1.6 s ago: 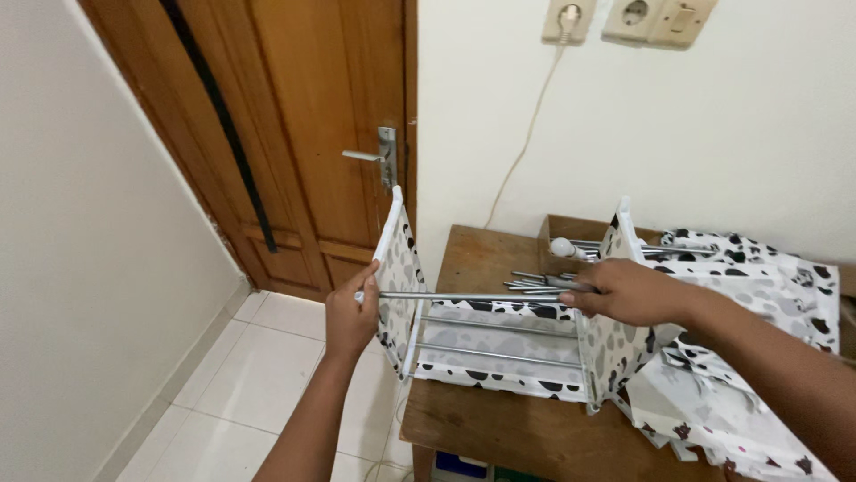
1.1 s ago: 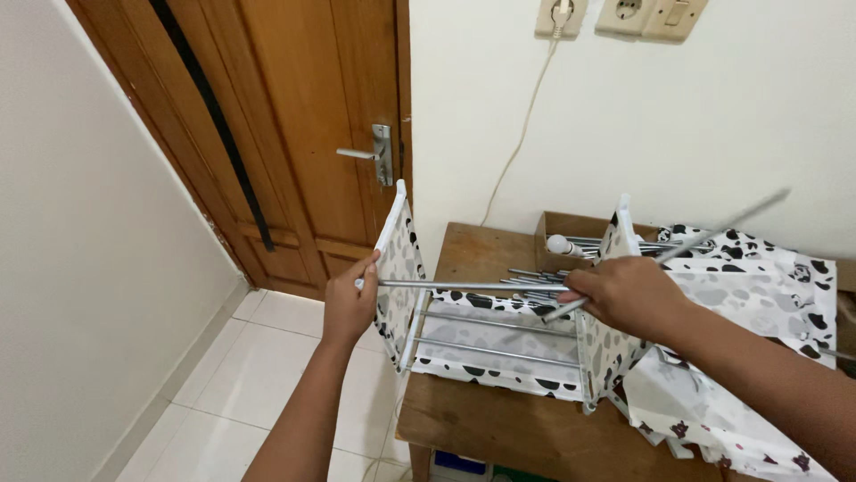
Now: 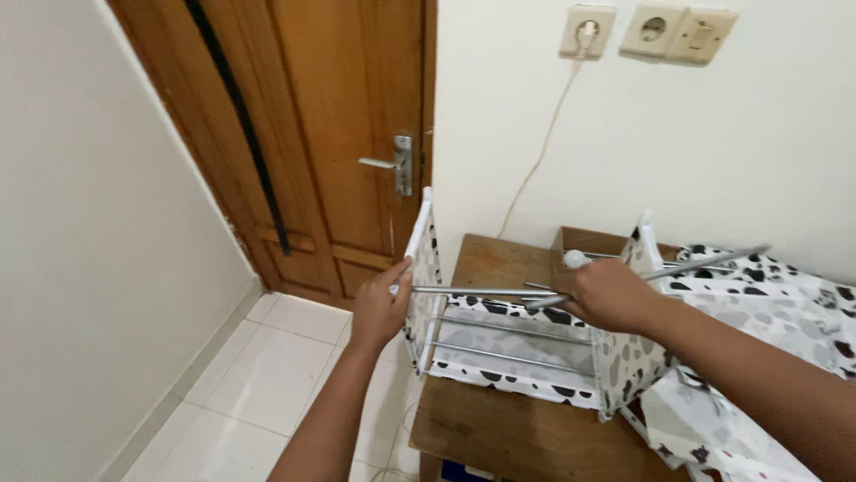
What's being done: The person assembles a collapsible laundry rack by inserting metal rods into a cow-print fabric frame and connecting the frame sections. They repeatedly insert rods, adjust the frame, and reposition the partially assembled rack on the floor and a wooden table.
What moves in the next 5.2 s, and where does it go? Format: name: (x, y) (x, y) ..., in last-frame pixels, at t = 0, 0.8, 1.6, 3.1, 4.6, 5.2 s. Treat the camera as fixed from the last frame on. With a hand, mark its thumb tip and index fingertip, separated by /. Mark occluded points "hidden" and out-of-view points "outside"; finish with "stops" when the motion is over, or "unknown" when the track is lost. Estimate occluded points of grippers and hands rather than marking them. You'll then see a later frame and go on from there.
long metal rod: (535, 293) (548, 288) (579, 273) (666, 200) hidden hidden
long metal rod: (649, 276) (619, 261) (628, 229) (688, 166) hidden hidden
cow-print rack frame: (511, 347) (510, 347) (514, 339) (534, 290) (448, 307) (517, 267)
cow-print fabric side panel: (631, 343) (631, 343) (631, 343) (649, 256) (539, 326) (455, 365)
white plastic connector with two metal rods: (655, 265) (655, 265) (655, 265) (677, 232) (481, 314) (382, 373)
left hand: (411, 274)/(410, 258) (416, 272)/(414, 258) (434, 276)/(425, 260) (623, 282)/(603, 240) (493, 337)/(494, 295) (387, 377)/(335, 356)
right hand: (552, 307)/(576, 304) (523, 295)/(532, 288) (528, 288)/(545, 275) (688, 162)/(673, 175) (556, 298)/(547, 293) (538, 326)/(540, 309)

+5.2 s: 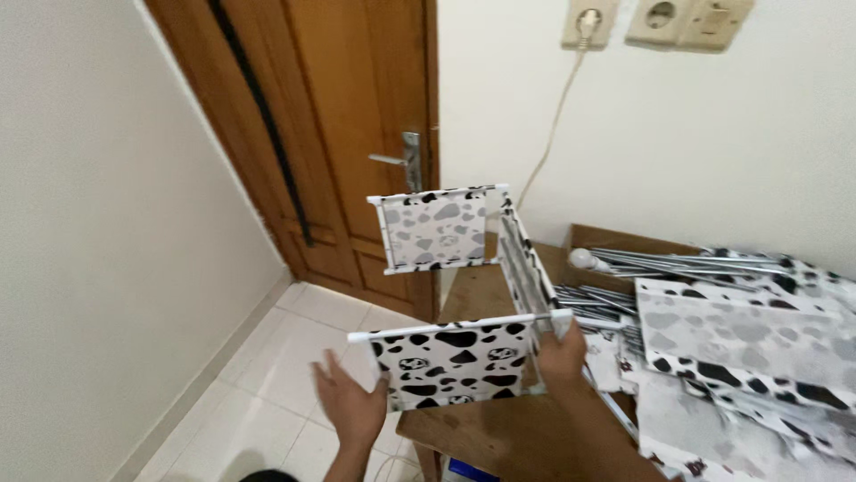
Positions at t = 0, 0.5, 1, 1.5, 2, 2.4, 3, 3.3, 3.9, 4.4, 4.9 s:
cow-print rack frame: (524, 268) (523, 266) (529, 268) (523, 261) (485, 242) (485, 263) (517, 257) (527, 269) (541, 282) (556, 318) (547, 356)
cow-print fabric side panel: (452, 364) (428, 354) (430, 350) (419, 340) (379, 294) (379, 274) (415, 268) (423, 269) (368, 292) (399, 256) (476, 283)
white plastic connector with two metal rods: (377, 368) (377, 356) (380, 347) (364, 338) (285, 316) (285, 280) (328, 274) (340, 272) (288, 323) (453, 313) (522, 340)
left hand: (386, 371)/(337, 349) (538, 333)/(539, 320) (548, 336)/(540, 328) (537, 324)/(523, 317) (504, 317)/(490, 301) (499, 347)/(494, 341) (549, 328)/(529, 326) (559, 323)/(536, 320) (479, 258)/(452, 265) (267, 231)/(307, 242) (376, 252)/(411, 258)
right hand: (543, 329)/(547, 312) (560, 323)/(559, 298) (560, 317)/(556, 320) (532, 356)/(538, 335) (502, 294)/(507, 286) (495, 271)/(498, 258) (535, 258)/(538, 254) (546, 259)/(548, 255) (568, 241)/(570, 241) (648, 322)/(638, 322) (616, 391)/(630, 390)

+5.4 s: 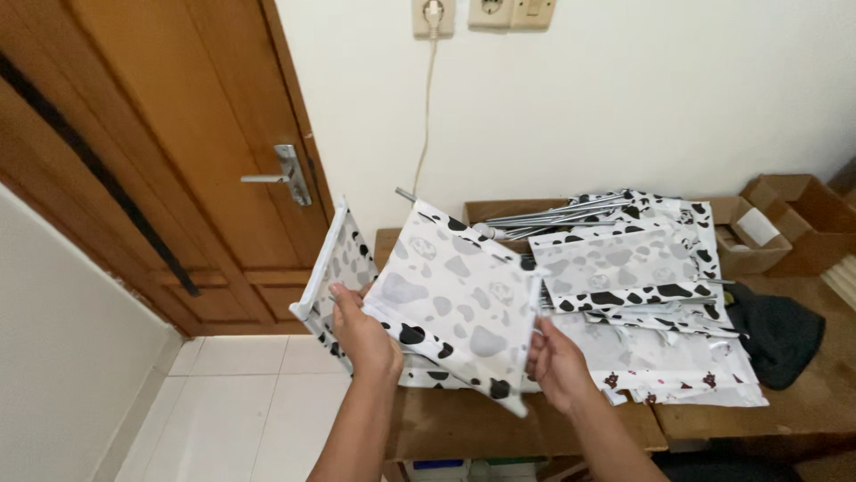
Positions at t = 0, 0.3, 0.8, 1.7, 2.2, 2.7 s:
cow-print fabric side panel: (452, 297) (512, 310) (502, 258) (663, 234) (629, 248) (629, 248)
white plastic connector with two metal rods: (527, 341) (589, 335) (705, 295) outside (829, 337) (615, 263)
left hand: (334, 287)/(368, 291) (397, 283)/(425, 296) (436, 252)/(437, 256) (593, 217)/(584, 225) (601, 223)/(581, 207) (615, 330)/(597, 328)
right hand: (545, 323)/(522, 322) (592, 320)/(579, 311) (712, 289)/(702, 282) outside (833, 337)/(830, 331) (622, 258)/(614, 252)

